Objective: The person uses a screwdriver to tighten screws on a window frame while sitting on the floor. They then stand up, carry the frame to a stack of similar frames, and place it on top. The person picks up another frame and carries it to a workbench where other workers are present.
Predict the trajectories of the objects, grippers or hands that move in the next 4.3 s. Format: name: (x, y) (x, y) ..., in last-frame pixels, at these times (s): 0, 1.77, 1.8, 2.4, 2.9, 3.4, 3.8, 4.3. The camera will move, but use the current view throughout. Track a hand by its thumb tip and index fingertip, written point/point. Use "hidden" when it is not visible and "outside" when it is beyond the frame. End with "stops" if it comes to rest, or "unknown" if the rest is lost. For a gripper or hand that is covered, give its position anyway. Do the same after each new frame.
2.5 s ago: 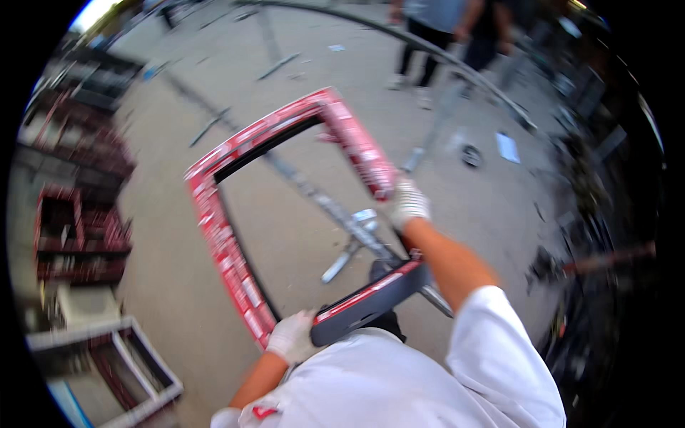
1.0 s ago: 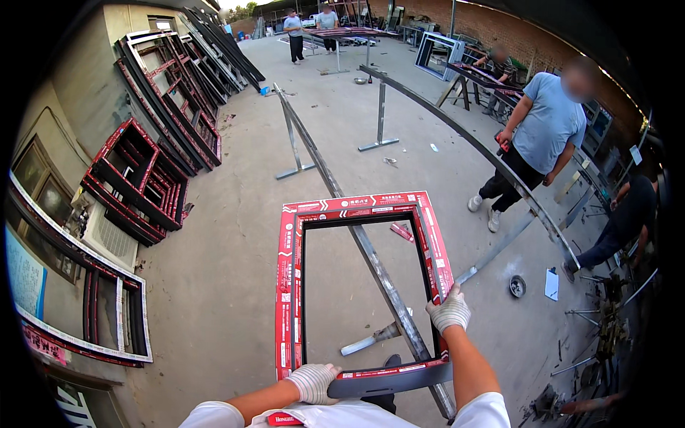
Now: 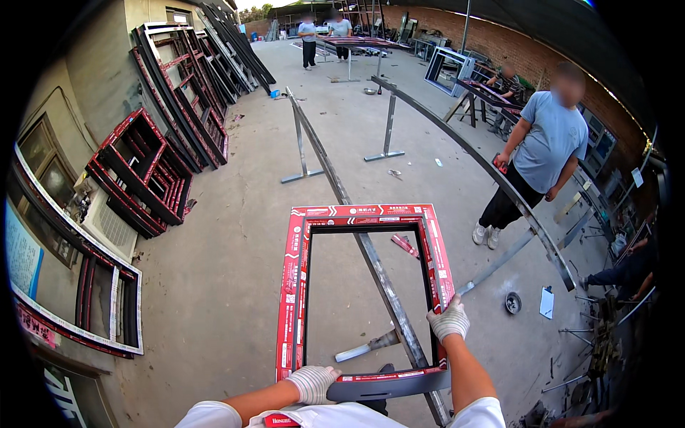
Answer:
left hand: (339, 401)/(335, 376) (336, 404)/(335, 375) (336, 404)/(334, 375) (336, 402)/(335, 374) (338, 403)/(336, 373) (340, 403)/(336, 375) (344, 385)/(337, 362) (301, 321)/(274, 292)

